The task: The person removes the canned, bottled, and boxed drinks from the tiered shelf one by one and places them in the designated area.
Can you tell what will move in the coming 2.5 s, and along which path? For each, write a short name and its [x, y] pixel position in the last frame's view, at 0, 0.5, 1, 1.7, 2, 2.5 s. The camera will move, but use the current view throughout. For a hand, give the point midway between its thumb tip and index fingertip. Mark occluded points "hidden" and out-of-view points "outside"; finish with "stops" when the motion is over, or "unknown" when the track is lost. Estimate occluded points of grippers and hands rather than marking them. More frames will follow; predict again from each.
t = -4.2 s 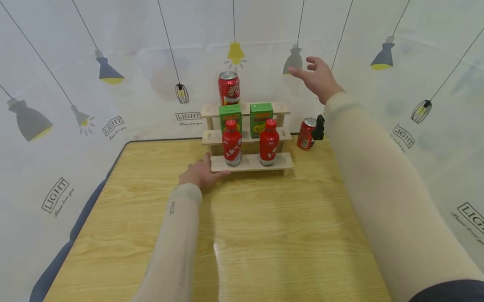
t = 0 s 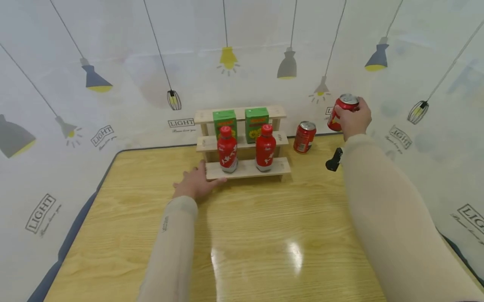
red soda can: [343, 112] [335, 133] [328, 141] [326, 135] stops
right hand: [340, 101] [335, 122] [329, 130] [326, 127] [338, 106] [310, 68]

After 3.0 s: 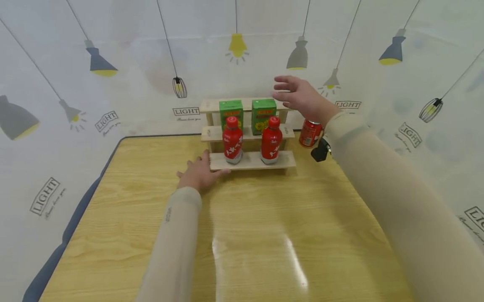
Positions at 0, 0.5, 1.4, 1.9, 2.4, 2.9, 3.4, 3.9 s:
green drink carton: [263, 115] [263, 115] [287, 116] [328, 122] [351, 139] [346, 150] stops
right hand: [272, 89] [267, 102] [291, 101] [332, 107] [353, 126] [350, 136] [352, 122] [337, 91]

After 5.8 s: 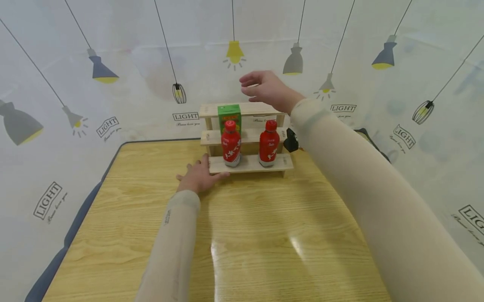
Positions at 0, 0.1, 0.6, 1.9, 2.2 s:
green drink carton: [229, 116] [229, 116] [229, 116] [231, 116] [242, 121]
right hand: [241, 89] [239, 91] [226, 94] [237, 114] [247, 113]

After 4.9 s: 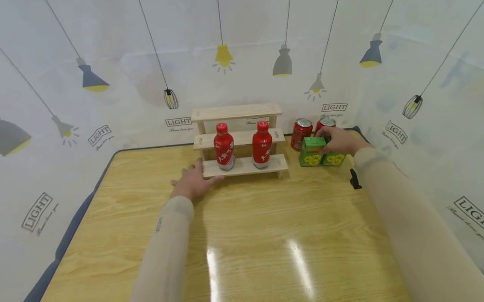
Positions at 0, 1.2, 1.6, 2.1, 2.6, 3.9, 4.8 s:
red drink bottle: [262, 145] [266, 147] [309, 148] [346, 165] stops
red drink bottle: [224, 147] [224, 147] [224, 147] [224, 147] [224, 147] [225, 148] [320, 158]
right hand: [313, 145] [267, 140] [309, 142] [345, 157] [348, 160] [227, 145] [318, 156]

